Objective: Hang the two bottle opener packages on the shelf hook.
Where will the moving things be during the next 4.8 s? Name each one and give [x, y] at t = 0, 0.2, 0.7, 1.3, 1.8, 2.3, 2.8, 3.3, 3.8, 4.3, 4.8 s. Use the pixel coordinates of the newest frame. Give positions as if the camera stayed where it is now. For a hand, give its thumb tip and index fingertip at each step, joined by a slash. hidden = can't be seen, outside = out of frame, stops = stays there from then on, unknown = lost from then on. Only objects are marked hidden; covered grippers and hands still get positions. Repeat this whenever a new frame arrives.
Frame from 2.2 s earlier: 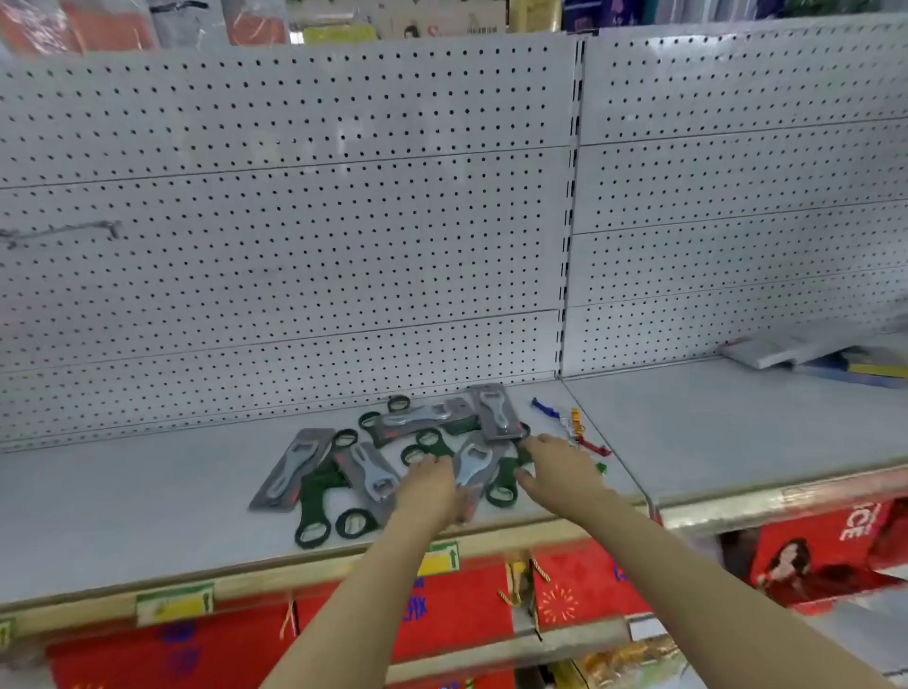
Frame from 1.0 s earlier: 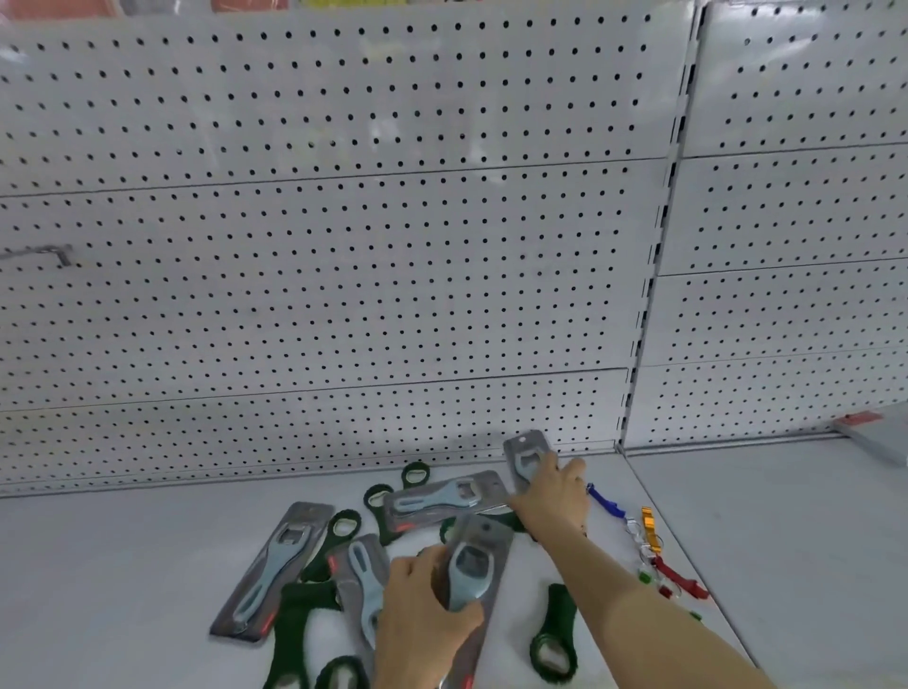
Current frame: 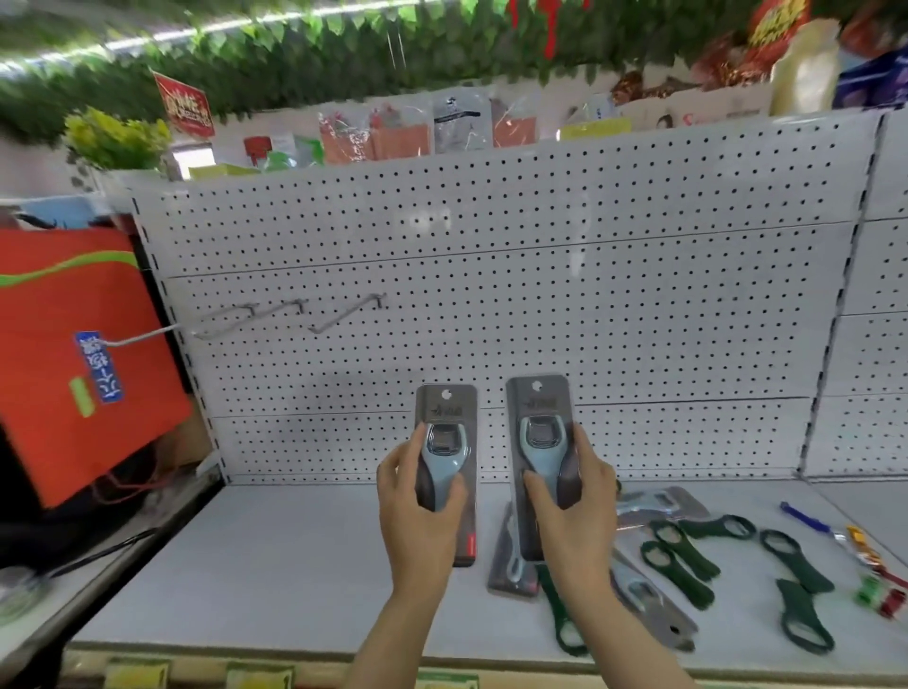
packaged light-blue bottle opener: [445, 472] [399, 463] [256, 454] [68, 429] [84, 413] [136, 382] hidden hidden hidden [146, 401] hidden
packaged light-blue bottle opener: [542, 465] [487, 453] [356, 460] [168, 473] [142, 457] [132, 435] [112, 408] [128, 410] [175, 393] [173, 385] [173, 385]
left hand: [457, 474]/[427, 425] [415, 468]/[381, 418] [280, 458]/[234, 411] [116, 436]/[56, 391] [126, 417]/[80, 373] [159, 405]/[145, 361] [62, 365]/[71, 325] [95, 375]/[96, 332] [155, 373]/[147, 322] [140, 392]/[116, 326] [203, 436]/[193, 362]
right hand: [533, 471]/[578, 421] [476, 463]/[521, 408] [344, 475]/[383, 414] [149, 488]/[186, 431] [125, 476]/[154, 416] [112, 454]/[134, 397] [87, 421]/[122, 369] [91, 422]/[132, 378] [147, 408]/[189, 367] [187, 410]/[222, 368] [278, 452]/[310, 405]

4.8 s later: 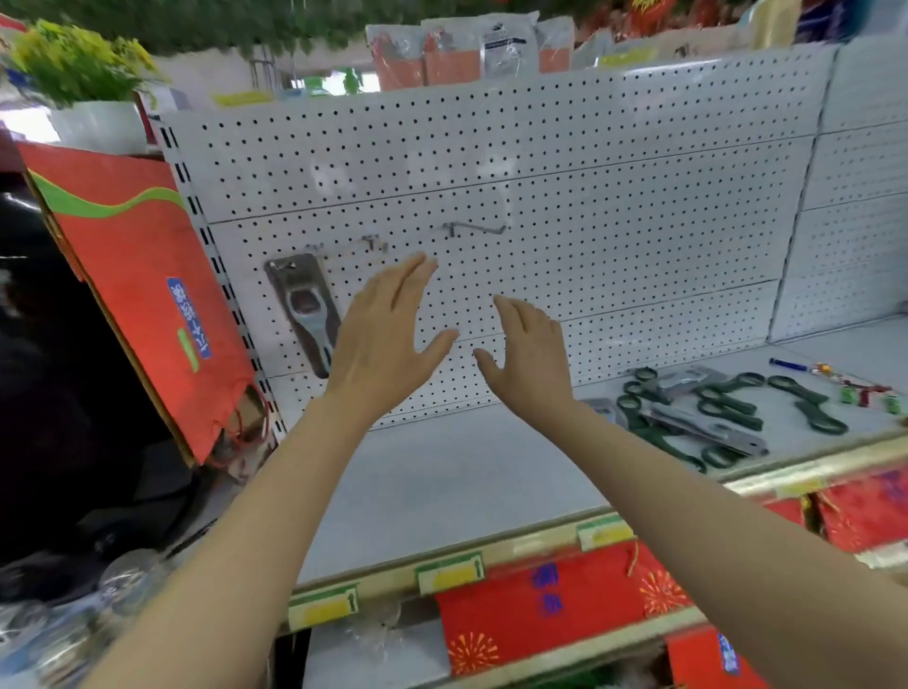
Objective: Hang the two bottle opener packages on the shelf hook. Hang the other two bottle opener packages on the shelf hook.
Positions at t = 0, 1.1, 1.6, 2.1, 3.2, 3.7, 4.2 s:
packaged light-blue bottle opener: [602, 411] [602, 411] [603, 431] [600, 432] [599, 365] [556, 375] [425, 382]
packaged light-blue bottle opener: [705, 429] [705, 429] [699, 425] [696, 426] [706, 373] [627, 378] [504, 387]
left hand: [451, 326]/[423, 259] [627, 416]/[608, 401] [624, 424]/[583, 424] [624, 425]/[574, 420] [613, 358]/[582, 325] [573, 369]/[534, 329] [446, 375]/[394, 332]
right hand: [477, 349]/[498, 301] [753, 423]/[772, 394] [738, 436]/[759, 421] [722, 448]/[758, 431] [728, 337]/[729, 319] [645, 326]/[649, 301] [521, 326]/[519, 294]

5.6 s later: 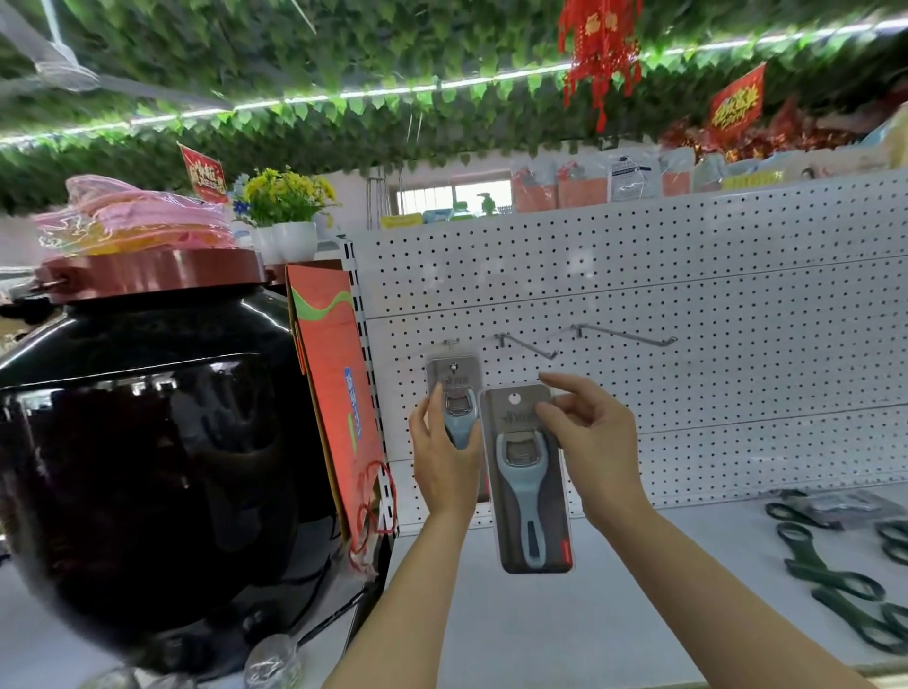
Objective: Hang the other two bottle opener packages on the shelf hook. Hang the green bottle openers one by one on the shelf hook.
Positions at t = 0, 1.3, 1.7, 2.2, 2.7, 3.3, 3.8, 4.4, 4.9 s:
packaged light-blue bottle opener: [526, 477] [470, 434] [472, 420] [462, 409] stops
packaged light-blue bottle opener: [848, 507] [848, 507] [848, 507] [848, 507] [848, 507] [848, 507] [859, 501] [837, 499] [874, 467]
left hand: [481, 422]/[442, 382] [455, 405]/[443, 359] [458, 405]/[443, 358] [481, 484]/[469, 444] [693, 533]/[677, 485] [890, 550]/[863, 509] [856, 504]/[831, 492] [865, 519]/[821, 477] [904, 487]/[853, 434]
right hand: [541, 407]/[539, 379] [476, 376]/[472, 359] [480, 377]/[475, 373] [557, 441]/[561, 412] [822, 530]/[818, 491] outside outside outside outside

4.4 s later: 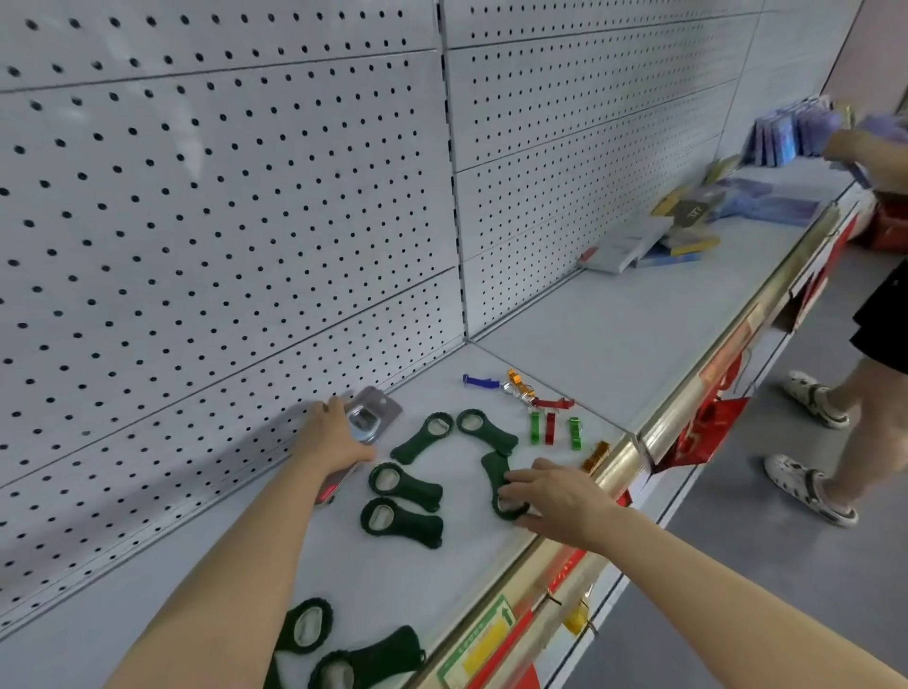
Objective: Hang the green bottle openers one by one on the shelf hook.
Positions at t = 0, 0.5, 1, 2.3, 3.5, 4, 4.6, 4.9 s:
packaged light-blue bottle opener: [355, 433] [356, 411] [240, 515] hidden hidden hidden hidden hidden
green bottle opener: [501, 483] [474, 449] [390, 521] hidden hidden hidden hidden hidden
left hand: [374, 456]/[342, 407] [381, 431]/[329, 374] [284, 543]/[146, 490] unknown
right hand: [513, 507]/[494, 484] [477, 448]/[473, 442] [414, 473]/[400, 469] unknown

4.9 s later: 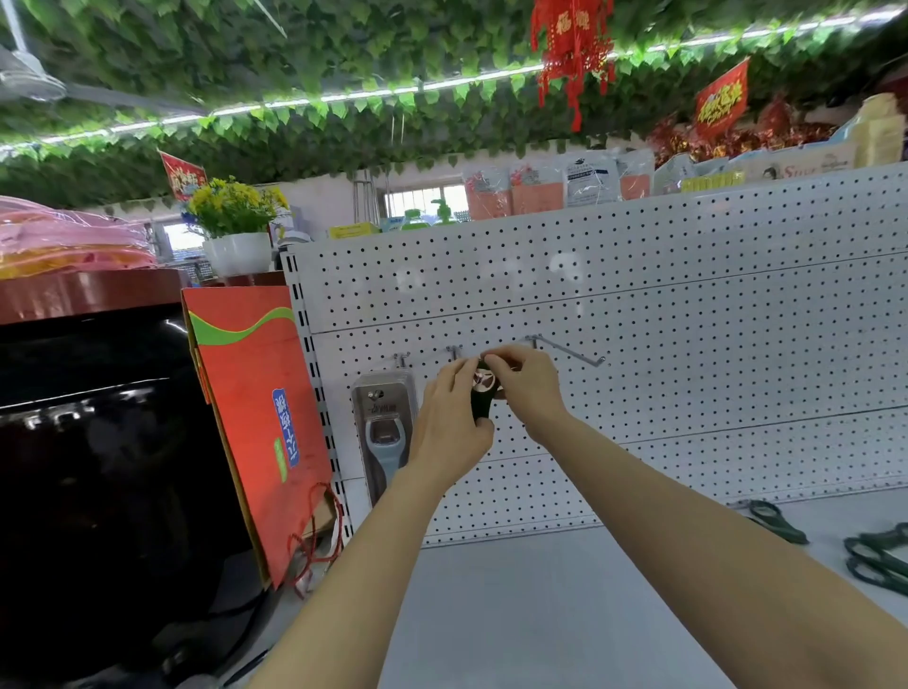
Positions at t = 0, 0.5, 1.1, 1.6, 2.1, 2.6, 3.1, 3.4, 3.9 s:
green bottle opener: [794, 600] [794, 600] [794, 600] [794, 600] [809, 607] [788, 577] [725, 551] [650, 509] [533, 455]
green bottle opener: outside outside outside outside [878, 645] [836, 619] [795, 554] [750, 533] [601, 491]
left hand: [478, 415]/[473, 353] [487, 428]/[457, 371] [713, 542]/[714, 487] [803, 604]/[794, 562] [813, 612]/[809, 608] [791, 563]/[789, 558] [717, 529]/[716, 509] [646, 486]/[638, 469] [524, 434]/[519, 412]
right hand: [492, 359]/[479, 361] [519, 380]/[516, 367] [769, 507]/[765, 480] outside [884, 645]/[864, 613] [892, 640]/[849, 617] [801, 556]/[787, 528] [741, 517]/[740, 492] [600, 479]/[603, 453]

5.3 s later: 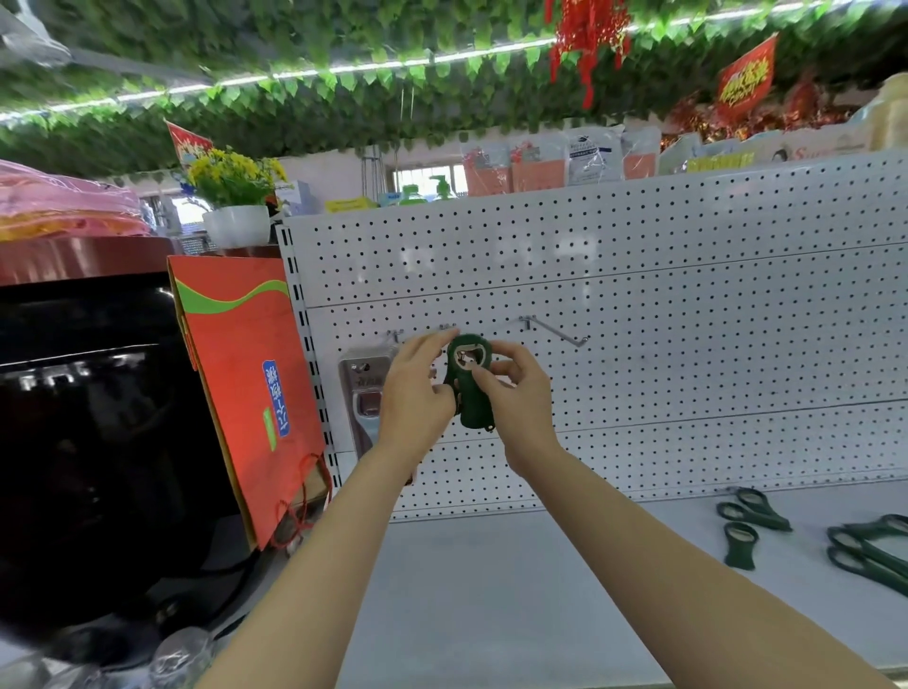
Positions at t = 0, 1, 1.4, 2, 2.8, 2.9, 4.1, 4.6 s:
green bottle opener: hidden hidden hidden [799, 635] [793, 591] [776, 585] [566, 463] [475, 388]
green bottle opener: [868, 570] [868, 570] [868, 570] [868, 570] [851, 559] [845, 554] [643, 476] [572, 435]
left hand: [431, 391]/[457, 329] [453, 421]/[441, 380] [582, 516]/[590, 481] [761, 615]/[808, 618] [781, 580]/[773, 593] [760, 573]/[760, 583] [536, 433]/[544, 419] [448, 359]/[454, 354]
right hand: [475, 369]/[481, 348] [527, 402]/[527, 379] [661, 482]/[659, 452] outside [847, 563]/[843, 549] [869, 561]/[847, 549] [647, 469]/[647, 428] [578, 431]/[576, 385]

